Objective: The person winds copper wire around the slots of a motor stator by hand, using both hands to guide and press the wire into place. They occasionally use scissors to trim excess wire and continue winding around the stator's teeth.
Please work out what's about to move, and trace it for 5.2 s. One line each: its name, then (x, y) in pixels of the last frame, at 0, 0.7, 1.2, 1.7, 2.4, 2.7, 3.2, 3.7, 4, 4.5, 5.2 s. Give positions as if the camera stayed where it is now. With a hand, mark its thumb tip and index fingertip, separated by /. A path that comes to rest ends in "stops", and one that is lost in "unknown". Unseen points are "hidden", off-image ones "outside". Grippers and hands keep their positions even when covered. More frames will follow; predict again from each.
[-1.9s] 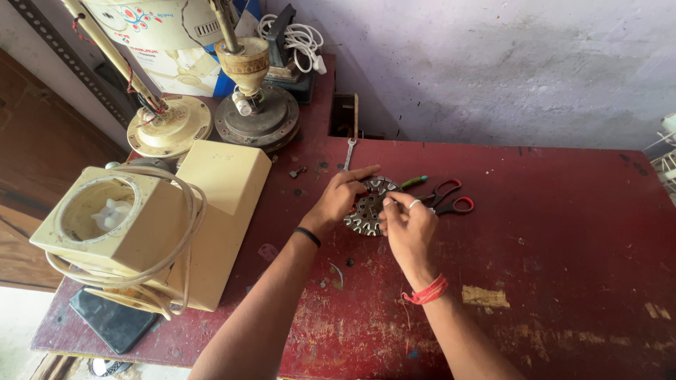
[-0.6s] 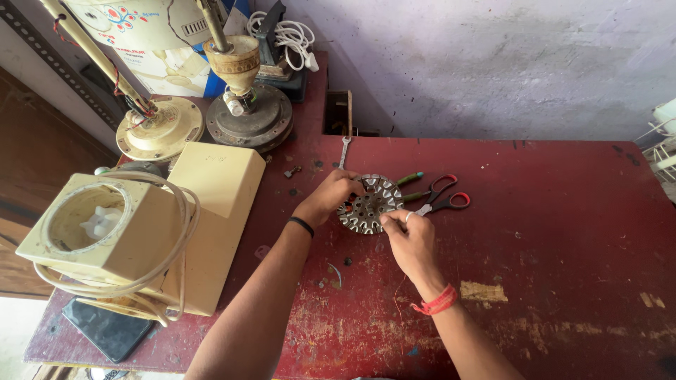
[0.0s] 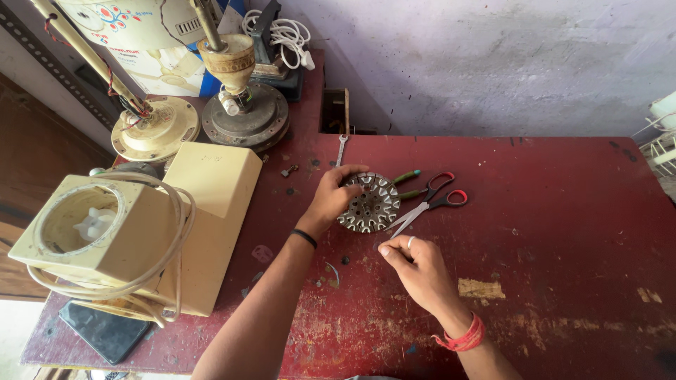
thin copper wire: (377, 241) (363, 236) (356, 264) hidden hidden hidden hidden hidden hidden hidden (383, 258)
right hand: (383, 249)/(383, 252) (372, 240)/(369, 242) (358, 278)/(365, 290) outside/(340, 377) (366, 188)/(369, 168) (371, 186)/(370, 171) (372, 184)/(370, 168) (369, 185)/(367, 170) (369, 185)/(371, 168) (372, 184)/(376, 169) (374, 181)/(378, 171)

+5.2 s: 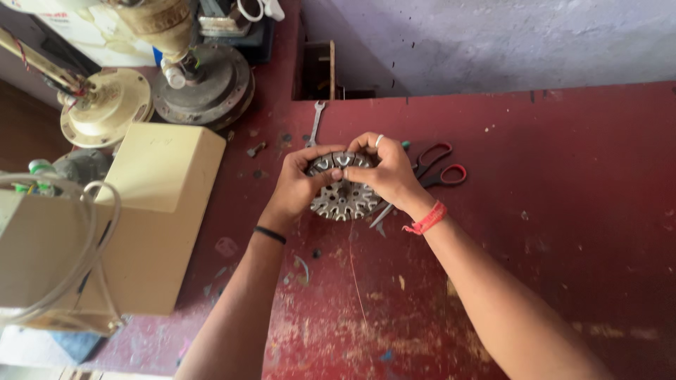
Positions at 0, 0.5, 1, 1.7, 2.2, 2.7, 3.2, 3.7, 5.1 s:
thin copper wire: (353, 264) (346, 234) (342, 251) (348, 259) (349, 253) (352, 259) (341, 251) (342, 256) (364, 242)
left hand: (343, 174)/(346, 152) (339, 176)/(342, 155) (331, 178)/(331, 160) (330, 170)/(327, 160) (339, 176)/(346, 161) (310, 151)/(311, 134) (137, 108)/(136, 100) (276, 134)/(275, 117) (349, 165)/(349, 166)
right hand: (345, 171)/(350, 158) (342, 177)/(347, 163) (338, 180)/(341, 163) (339, 175)/(340, 159) (370, 181)/(379, 178) (345, 211)/(365, 207) (277, 274)/(278, 275) (322, 232)/(356, 229) (358, 166)/(367, 173)

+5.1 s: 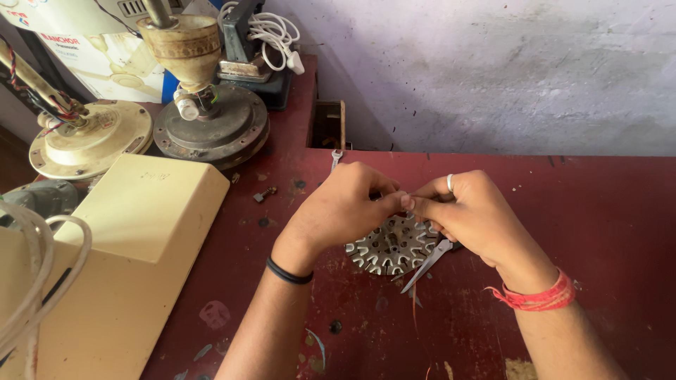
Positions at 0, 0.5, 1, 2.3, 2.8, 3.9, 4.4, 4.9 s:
thin copper wire: (415, 306) (426, 313) (424, 322) (405, 305) (401, 304) (401, 304) (386, 303) (393, 312)
left hand: (404, 199)/(399, 201) (398, 205)/(397, 195) (404, 209)/(405, 188) (404, 209)/(399, 187) (392, 211)/(399, 178) (381, 203)/(389, 187) (382, 206)/(380, 197) (387, 210)/(379, 198)
right hand: (407, 203)/(414, 213) (419, 184)/(425, 182) (418, 184)/(420, 179) (425, 187)/(422, 174) (398, 204)/(399, 187) (401, 210)/(405, 175) (399, 213)/(403, 175) (382, 249)/(404, 249)

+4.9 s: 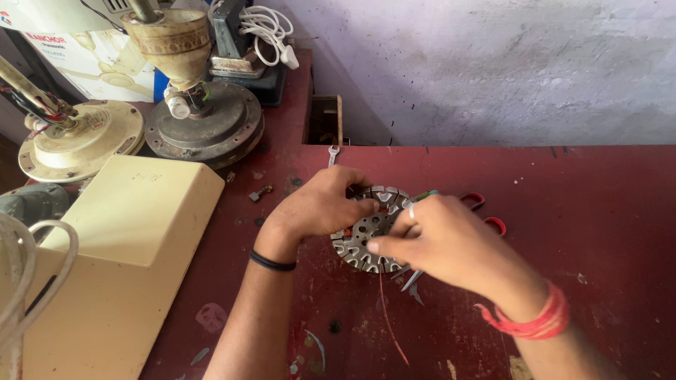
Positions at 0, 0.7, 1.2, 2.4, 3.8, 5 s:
round slotted metal motor stator: (376, 229) (373, 231) (375, 229) (366, 202) (371, 202) (376, 202)
thin copper wire: (386, 311) (408, 318) (411, 325) (412, 318) (383, 319) (340, 260)
left hand: (377, 208)/(370, 196) (376, 221)/(371, 203) (383, 216)/(369, 208) (369, 186)/(368, 160) (367, 181)/(363, 164) (379, 184)/(374, 168)
right hand: (373, 247)/(395, 246) (401, 229)/(401, 227) (399, 246)/(397, 246) (397, 240)/(401, 242) (364, 210)/(374, 224) (318, 330)/(334, 340)

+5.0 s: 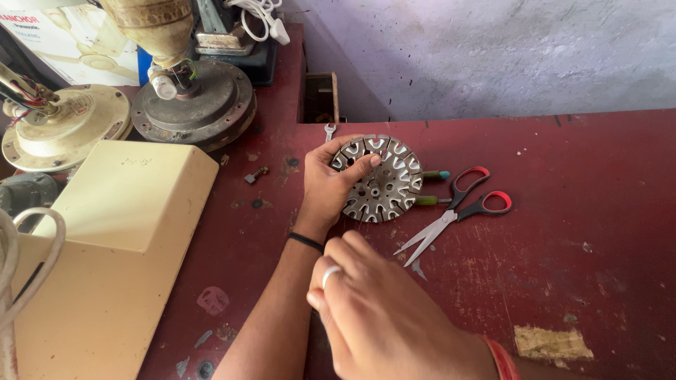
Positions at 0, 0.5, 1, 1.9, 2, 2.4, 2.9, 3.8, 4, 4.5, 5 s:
round slotted metal motor stator: (375, 178) (377, 180) (379, 176) (380, 178) (380, 178) (381, 178) (382, 178) (379, 177) (380, 178) (389, 177) (392, 177)
thin copper wire: (340, 234) (343, 271) (483, 304) (408, 293) (406, 292) (434, 360) (428, 321) (421, 270) (414, 259) (442, 344) (464, 264)
left hand: (378, 159)/(372, 143) (379, 160)/(373, 145) (383, 157)/(376, 143) (384, 159)/(377, 145) (384, 159)/(377, 146) (383, 158)/(375, 144) (386, 159)/(378, 146) (378, 154)/(376, 144) (377, 154)/(376, 143) (380, 170)/(399, 147) (376, 167)/(393, 151)
right hand: (320, 304)/(337, 314) (299, 368)/(325, 372) (558, 188)/(523, 209) (423, 155)/(434, 171) (397, 187)/(418, 202) (419, 283)/(425, 290) outside/(424, 367) (374, 189)/(391, 192) (400, 196)/(399, 205) (399, 206)/(393, 207) (410, 140)/(406, 138)

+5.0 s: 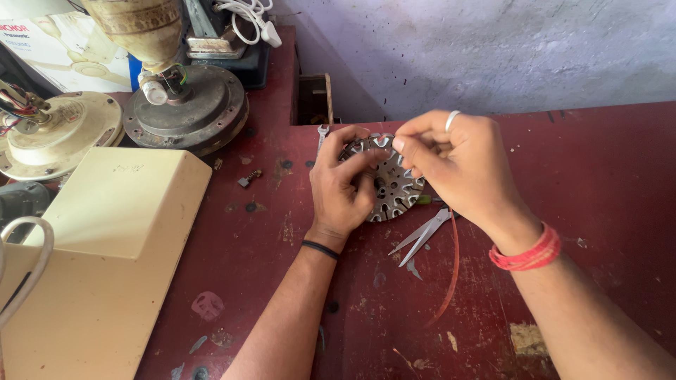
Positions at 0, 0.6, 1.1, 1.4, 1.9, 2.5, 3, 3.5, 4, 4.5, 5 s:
thin copper wire: (455, 264) (443, 250) (428, 259) (434, 265) (423, 266) (419, 267) (410, 267) (435, 279) (465, 270) (390, 288) (347, 276)
left hand: (367, 168)/(383, 152) (372, 157)/(376, 130) (372, 157)/(374, 127) (370, 155)/(368, 127) (366, 144)/(362, 131) (372, 152)/(369, 142) (363, 155)/(372, 156) (371, 160)/(373, 159) (367, 161)/(372, 148) (378, 161)/(372, 139) (381, 162)/(372, 142)
right hand: (398, 140)/(395, 139) (401, 138)/(395, 123) (390, 151)/(382, 120) (401, 155)/(394, 148) (394, 165)/(391, 151) (392, 162)/(394, 160) (395, 162)/(395, 153) (392, 195)/(392, 199) (391, 214)/(399, 220) (351, 213)/(367, 216) (328, 262)/(352, 267)

